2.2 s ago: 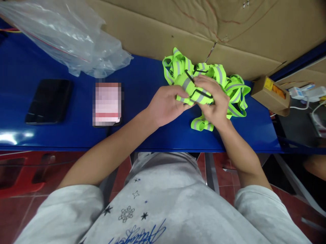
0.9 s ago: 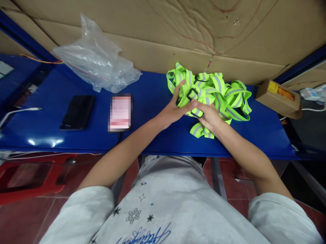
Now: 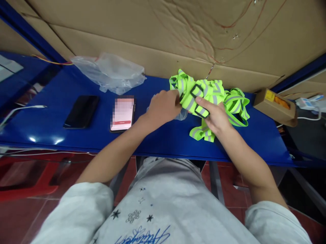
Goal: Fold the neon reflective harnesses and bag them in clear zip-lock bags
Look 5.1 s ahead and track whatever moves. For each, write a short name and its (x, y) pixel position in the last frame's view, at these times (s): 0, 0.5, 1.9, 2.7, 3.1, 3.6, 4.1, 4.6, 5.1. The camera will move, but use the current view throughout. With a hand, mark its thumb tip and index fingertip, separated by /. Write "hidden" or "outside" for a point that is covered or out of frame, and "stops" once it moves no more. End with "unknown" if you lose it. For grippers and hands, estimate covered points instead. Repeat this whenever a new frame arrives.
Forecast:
neon reflective harness: (194, 99) (197, 104) (192, 112) (178, 124) (176, 124) (175, 126) (185, 119) stops
small clear zip-lock bag: (178, 113) (179, 109) (174, 123) (177, 122) (173, 124) (174, 123) (185, 116) stops
left hand: (183, 103)/(176, 104) (183, 121)/(185, 91) (199, 115)/(189, 107) (199, 112)/(194, 106) (193, 110)/(191, 104) (192, 108)/(190, 105) (188, 90)/(191, 95) (176, 81)/(187, 93) (189, 97)/(190, 93)
right hand: (196, 98)/(198, 92) (194, 103)/(197, 96) (195, 106)/(200, 104) (195, 111)/(183, 109) (190, 119)/(187, 111) (190, 115)/(188, 117) (202, 102)/(204, 102) (202, 99)/(204, 103) (201, 100)/(203, 105)

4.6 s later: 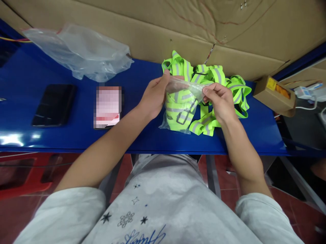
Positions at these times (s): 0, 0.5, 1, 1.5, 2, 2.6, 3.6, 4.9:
neon reflective harness: (180, 109) (182, 112) (183, 116) (183, 120) (183, 120) (185, 124) (185, 126) (184, 128)
small clear zip-lock bag: (180, 106) (182, 108) (183, 112) (182, 116) (182, 116) (183, 120) (183, 124) (183, 126)
left hand: (170, 64)/(183, 80) (187, 85)/(188, 81) (190, 90)/(190, 86) (193, 93)/(192, 91) (191, 91)/(190, 96) (193, 94)/(193, 99) (193, 98)/(193, 103) (192, 101)/(189, 103)
right hand: (202, 88)/(204, 93) (201, 89)/(202, 95) (196, 93)/(200, 98) (193, 98)/(198, 100) (195, 100)/(198, 100) (193, 103)/(198, 104) (192, 108)/(194, 104) (188, 105)/(192, 106)

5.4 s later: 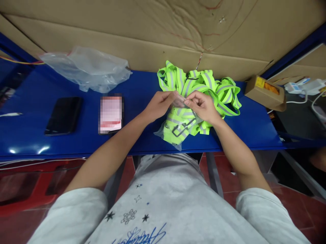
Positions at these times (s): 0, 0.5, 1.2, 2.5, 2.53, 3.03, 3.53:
neon reflective harness: (178, 125) (163, 107) (143, 83) stops
small clear zip-lock bag: (177, 122) (162, 105) (142, 83) stops
neon reflective harness: (203, 91) (203, 91) (210, 109) (198, 113) (198, 111) (195, 99) (191, 105)
right hand: (184, 101)/(186, 103) (206, 121)/(202, 113) (216, 123)/(211, 120) (190, 97)/(195, 97) (192, 95)/(196, 95) (200, 96)/(203, 92) (202, 100)/(203, 86)

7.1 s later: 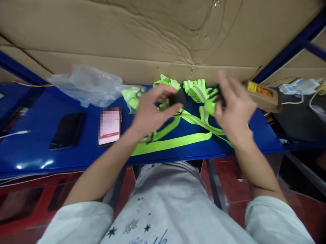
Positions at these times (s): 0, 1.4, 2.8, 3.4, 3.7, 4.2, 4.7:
neon reflective harness: (186, 121) (180, 131) (181, 112) (179, 114) (180, 121) (181, 120) (180, 124)
left hand: (185, 108)/(178, 98) (184, 113)/(179, 113) (187, 105)/(182, 96) (183, 107)/(183, 103) (189, 121)/(186, 121) (189, 127)/(191, 118) (184, 127)/(184, 118)
right hand: (223, 99)/(222, 73) (190, 109)/(180, 94) (182, 82)/(172, 90) (178, 102)/(180, 87) (167, 105)/(179, 108) (170, 94)/(179, 93) (165, 120)/(169, 107)

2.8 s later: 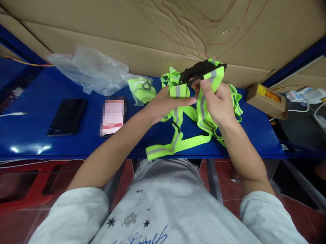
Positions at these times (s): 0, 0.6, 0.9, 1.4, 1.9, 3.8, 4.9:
neon reflective harness: (194, 108) (189, 111) (191, 118) (192, 117) (189, 121) (188, 123) (188, 115)
left hand: (203, 102)/(195, 92) (196, 104)/(194, 100) (201, 119)/(196, 118) (200, 125)/(201, 116) (195, 125)/(194, 116) (199, 135)/(201, 133) (199, 131)/(203, 127)
right hand: (202, 76)/(186, 84) (193, 97)/(194, 82) (181, 100)/(191, 104) (185, 88)/(192, 89) (176, 115)/(179, 102) unknown

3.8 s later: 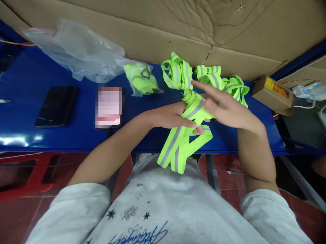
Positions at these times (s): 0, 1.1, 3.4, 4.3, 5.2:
neon reflective harness: (193, 117) (194, 108) (199, 107) (196, 120) (194, 105)
left hand: (204, 131)/(206, 129) (206, 126)/(208, 122) (207, 125)/(206, 120) (207, 135)/(205, 144) (204, 123)/(200, 124)

